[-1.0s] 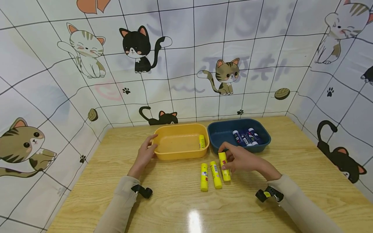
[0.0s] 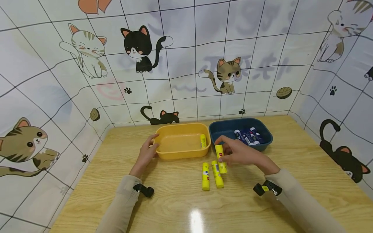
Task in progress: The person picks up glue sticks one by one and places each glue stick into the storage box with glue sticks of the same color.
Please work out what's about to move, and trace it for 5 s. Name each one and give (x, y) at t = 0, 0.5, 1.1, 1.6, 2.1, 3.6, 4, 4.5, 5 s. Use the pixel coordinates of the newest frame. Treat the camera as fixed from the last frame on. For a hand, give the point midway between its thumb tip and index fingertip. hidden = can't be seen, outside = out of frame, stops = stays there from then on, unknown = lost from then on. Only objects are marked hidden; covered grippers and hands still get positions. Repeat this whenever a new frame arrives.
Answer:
yellow glue stick: (221, 159) (215, 149) (205, 136) (196, 132) (196, 133) (197, 141) stops
right hand: (219, 153) (214, 143) (203, 130) (195, 127) (194, 126) (197, 134) stops

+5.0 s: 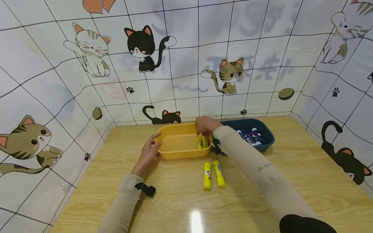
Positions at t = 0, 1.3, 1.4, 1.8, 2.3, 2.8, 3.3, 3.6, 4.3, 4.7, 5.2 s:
right hand: (199, 134) (220, 161) (220, 164) (219, 167) (219, 170) (219, 170) (219, 170) (219, 170) (220, 171) (219, 170) (219, 167)

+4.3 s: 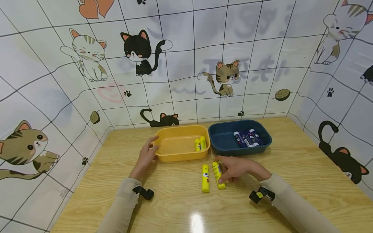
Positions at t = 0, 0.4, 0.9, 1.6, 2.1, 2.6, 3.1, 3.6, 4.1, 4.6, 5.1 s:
yellow glue stick: (219, 175) (220, 175) (219, 173) (219, 171) (220, 172) (218, 167) (210, 158) (202, 146) (196, 139) (190, 135) (190, 136)
right hand: (218, 173) (217, 172) (217, 169) (218, 167) (219, 167) (217, 163) (213, 154) (204, 141) (198, 133) (191, 129) (190, 129)

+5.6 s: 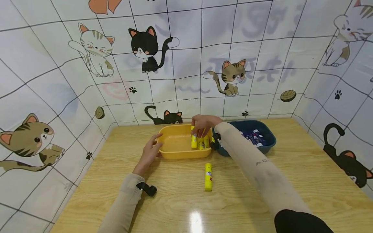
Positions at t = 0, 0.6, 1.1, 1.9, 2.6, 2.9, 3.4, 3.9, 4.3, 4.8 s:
right hand: (194, 130) (195, 133) (196, 135) (197, 134) (201, 138) (207, 145) (212, 160) (213, 165) (213, 169) (210, 172)

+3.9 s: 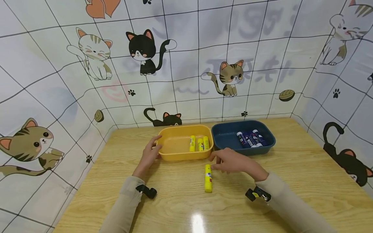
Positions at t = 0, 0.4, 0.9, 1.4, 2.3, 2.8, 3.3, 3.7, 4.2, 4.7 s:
yellow glue stick: (208, 178) (208, 178) (208, 178) (209, 178) (211, 178) (212, 179) (210, 174) (207, 167) (201, 151) (193, 138)
right hand: (213, 166) (212, 170) (210, 173) (209, 173) (210, 175) (210, 176) (209, 171) (206, 162) (200, 147) (193, 134)

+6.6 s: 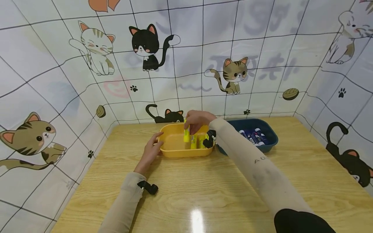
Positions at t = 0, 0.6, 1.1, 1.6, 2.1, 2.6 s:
yellow glue stick: (186, 131) (188, 139) (188, 141) stops
right hand: (187, 127) (187, 136) (189, 135) (190, 135) (197, 129) (235, 118)

